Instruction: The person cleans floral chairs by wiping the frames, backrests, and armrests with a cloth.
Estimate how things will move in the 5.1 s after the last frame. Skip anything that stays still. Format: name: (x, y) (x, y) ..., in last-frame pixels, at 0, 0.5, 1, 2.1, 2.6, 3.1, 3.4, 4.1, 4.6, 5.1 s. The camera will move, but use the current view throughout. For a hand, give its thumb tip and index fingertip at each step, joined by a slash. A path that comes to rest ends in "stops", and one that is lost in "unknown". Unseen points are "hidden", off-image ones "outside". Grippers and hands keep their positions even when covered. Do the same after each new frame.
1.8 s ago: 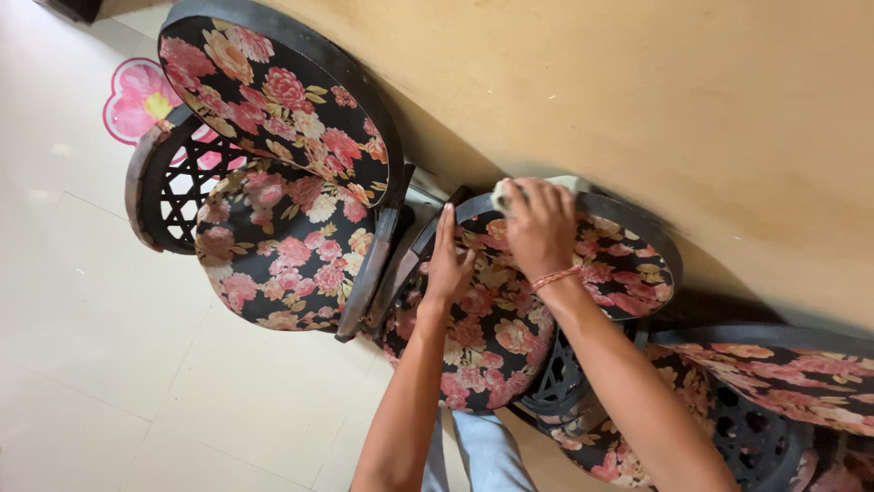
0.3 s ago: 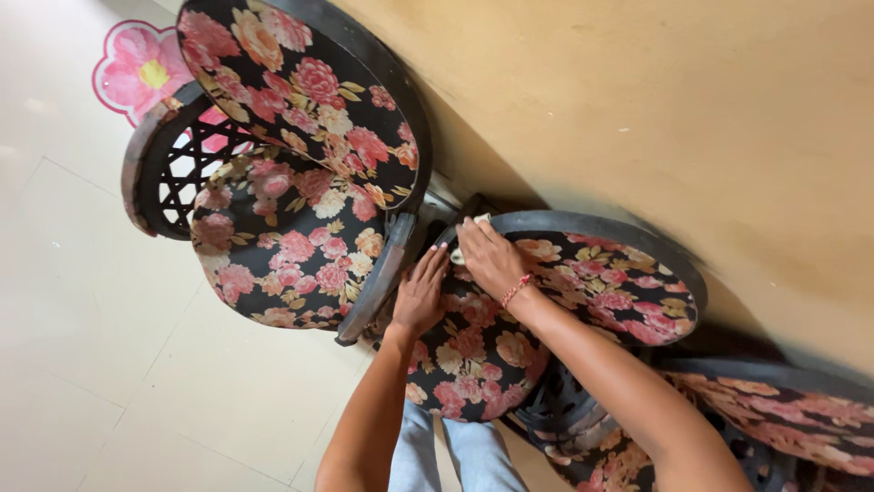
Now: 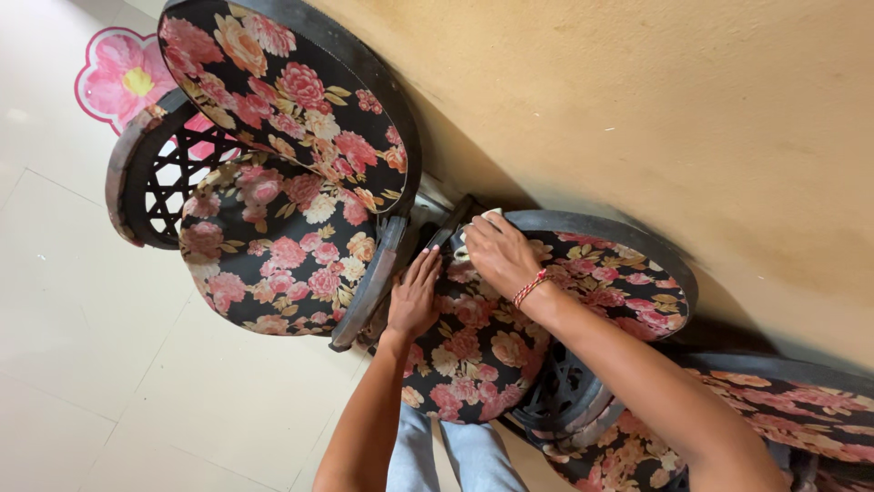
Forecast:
small pale cleaning cloth: (481, 227) (450, 247) (451, 251) (450, 253) (449, 253) (450, 258) (476, 233) (501, 339) (618, 348) (581, 351)
left hand: (441, 298)/(440, 257) (438, 298)/(436, 262) (435, 299)/(436, 260) (431, 305)/(433, 265) (431, 303)/(435, 265) (433, 303)/(433, 266) (432, 307)/(429, 261) (433, 309)/(414, 275) (510, 391)/(508, 360) (560, 409)/(572, 396)
right hand: (478, 248)/(477, 242) (451, 261)/(450, 243) (449, 266)/(445, 237) (460, 275)/(459, 262) (451, 262)/(444, 241) (459, 265)/(455, 252) (487, 243)/(472, 228) (504, 342)/(502, 338) (619, 355)/(620, 342) (590, 366)/(587, 347)

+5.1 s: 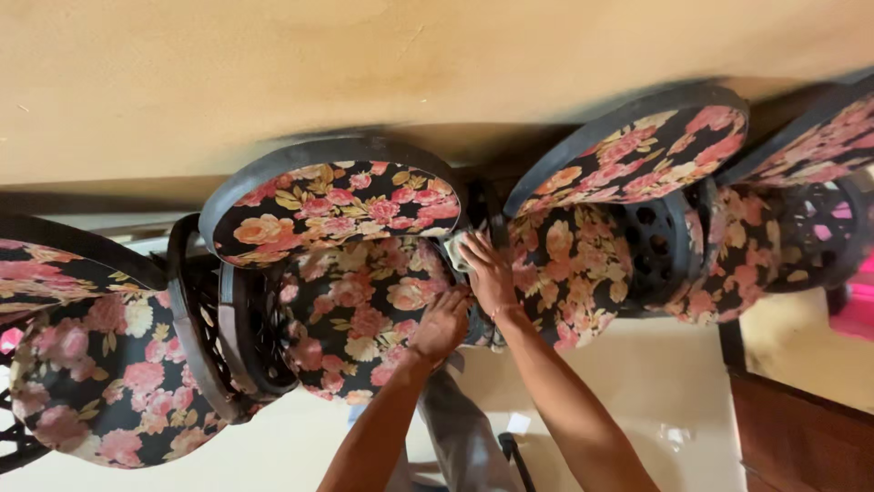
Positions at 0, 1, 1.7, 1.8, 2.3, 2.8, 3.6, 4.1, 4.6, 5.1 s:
small pale cleaning cloth: (459, 250) (488, 247) (481, 266) (494, 258) (481, 246) (483, 250) (464, 251) (467, 240) (477, 244) (480, 264)
left hand: (462, 316)/(469, 299) (443, 233)/(476, 210) (441, 233)/(483, 215) (443, 233)/(483, 215) (452, 260)/(469, 232) (485, 276)/(488, 239) (461, 270)/(459, 242) (474, 254)/(461, 233) (476, 258)/(462, 236) (470, 288)/(476, 254)
right hand: (475, 261)/(462, 244) (484, 259)/(483, 241) (488, 284)/(478, 273) (492, 272)/(492, 261) (484, 264)/(471, 247) (490, 277)/(498, 238) (492, 260)/(489, 242) (494, 259)/(492, 247) (494, 260)/(493, 250) (500, 262)/(496, 249)

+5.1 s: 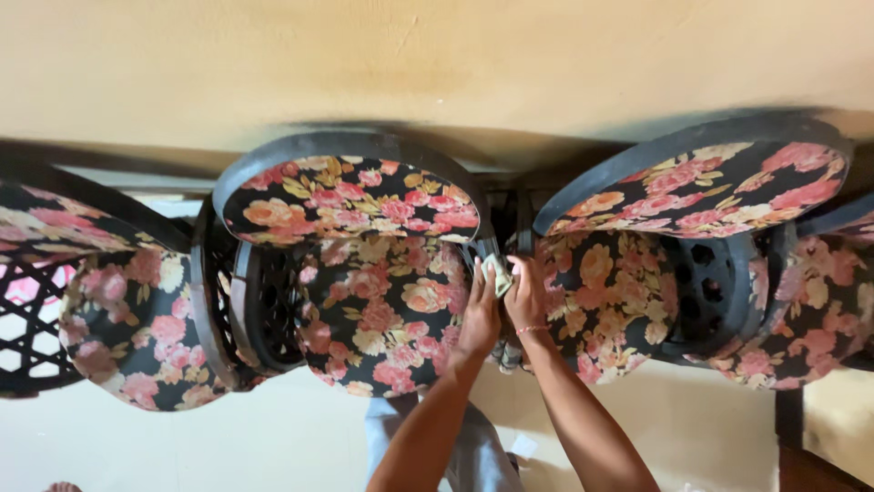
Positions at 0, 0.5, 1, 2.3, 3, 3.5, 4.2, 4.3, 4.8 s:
small pale cleaning cloth: (496, 273) (481, 270) (490, 257) (493, 265) (496, 265) (503, 253) (494, 249) (496, 262) (486, 236)
left hand: (490, 298)/(489, 265) (484, 284)/(473, 261) (493, 276)/(479, 247) (495, 286)/(484, 260) (498, 287)/(488, 261) (504, 273)/(493, 244) (498, 265)/(489, 243) (499, 279)/(490, 256) (492, 245)/(479, 229)

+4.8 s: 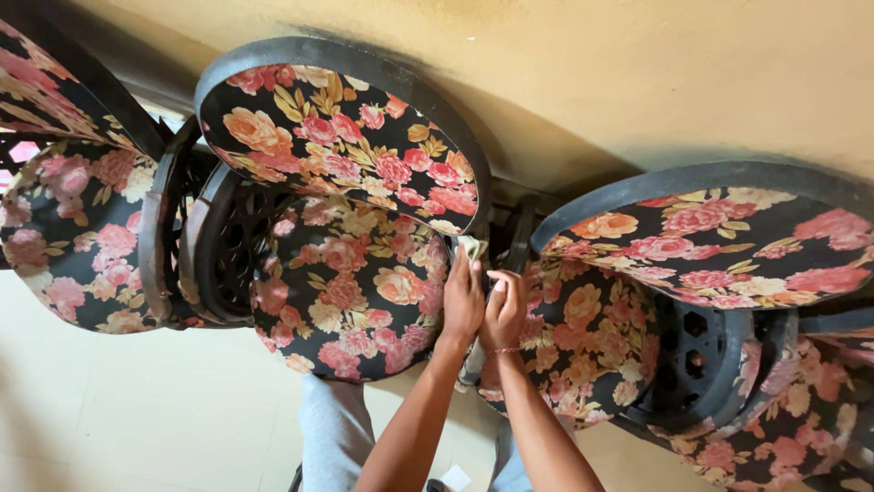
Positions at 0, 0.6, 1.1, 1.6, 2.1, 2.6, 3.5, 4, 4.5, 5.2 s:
small pale cleaning cloth: (471, 250) (489, 267) (486, 305) (482, 264) (484, 250) (473, 263) (488, 265) (472, 257) (475, 265) (477, 250)
left hand: (474, 261)/(466, 241) (488, 287)/(497, 253) (483, 320)/(486, 286) (488, 284)/(464, 245) (488, 264)/(482, 228) (476, 271)/(467, 245) (482, 280)/(482, 238) (480, 269)/(456, 244) (481, 284)/(462, 247) (479, 263)/(470, 237)
right hand: (500, 280)/(493, 274) (525, 278)/(510, 269) (519, 251)/(510, 246) (514, 253)/(511, 249) (506, 253)/(505, 250) (510, 254)/(508, 250) (506, 255)/(503, 252) stops

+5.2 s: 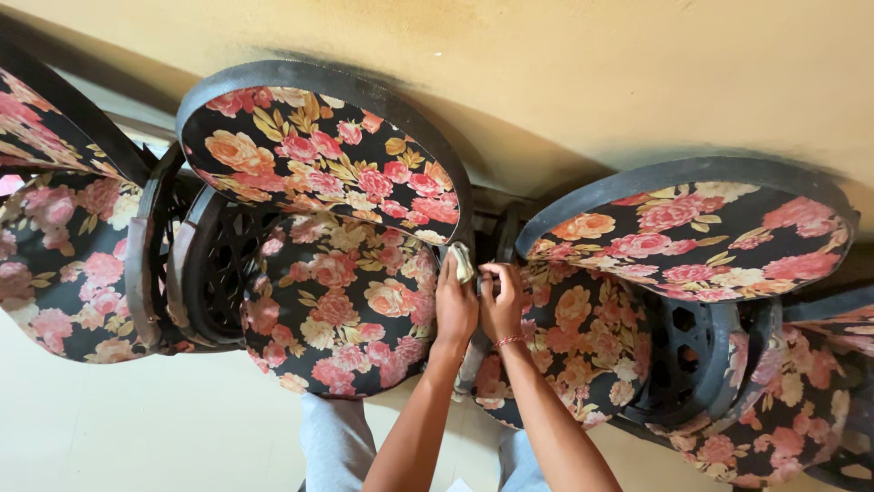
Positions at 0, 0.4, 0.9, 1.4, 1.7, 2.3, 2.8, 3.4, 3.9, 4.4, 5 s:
small pale cleaning cloth: (462, 262) (450, 269) (463, 289) (454, 280) (462, 296) (464, 277) (455, 311) (470, 272) (456, 333) (458, 323) (455, 332)
left hand: (465, 275)/(455, 250) (456, 282)/(458, 278) (462, 301)/(462, 268) (461, 290)/(459, 271) (463, 321)/(469, 283) (470, 291)/(458, 261) (462, 340)/(481, 308) (478, 287)/(467, 253) (464, 346)/(455, 316) (462, 337)/(463, 307) (474, 354)/(458, 322)

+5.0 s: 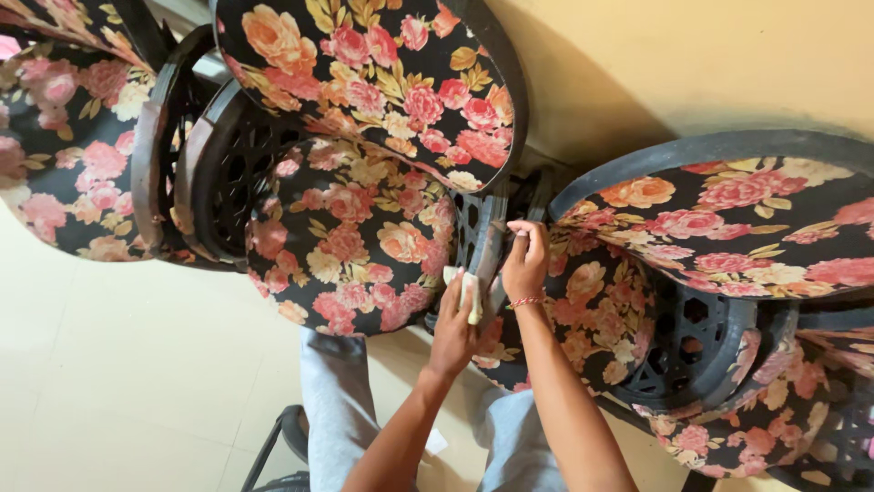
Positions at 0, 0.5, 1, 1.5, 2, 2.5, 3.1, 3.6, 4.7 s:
small pale cleaning cloth: (466, 291) (476, 273) (453, 304) (462, 310) (466, 296) (445, 308) (436, 314) (442, 311) (427, 307)
left hand: (482, 317)/(470, 282) (489, 289)/(480, 254) (466, 316)/(456, 287) (478, 330)/(476, 300) (490, 313)/(469, 282) (452, 312)/(442, 300) (446, 318)/(430, 306) (456, 316)/(437, 303) (430, 299)/(436, 305)

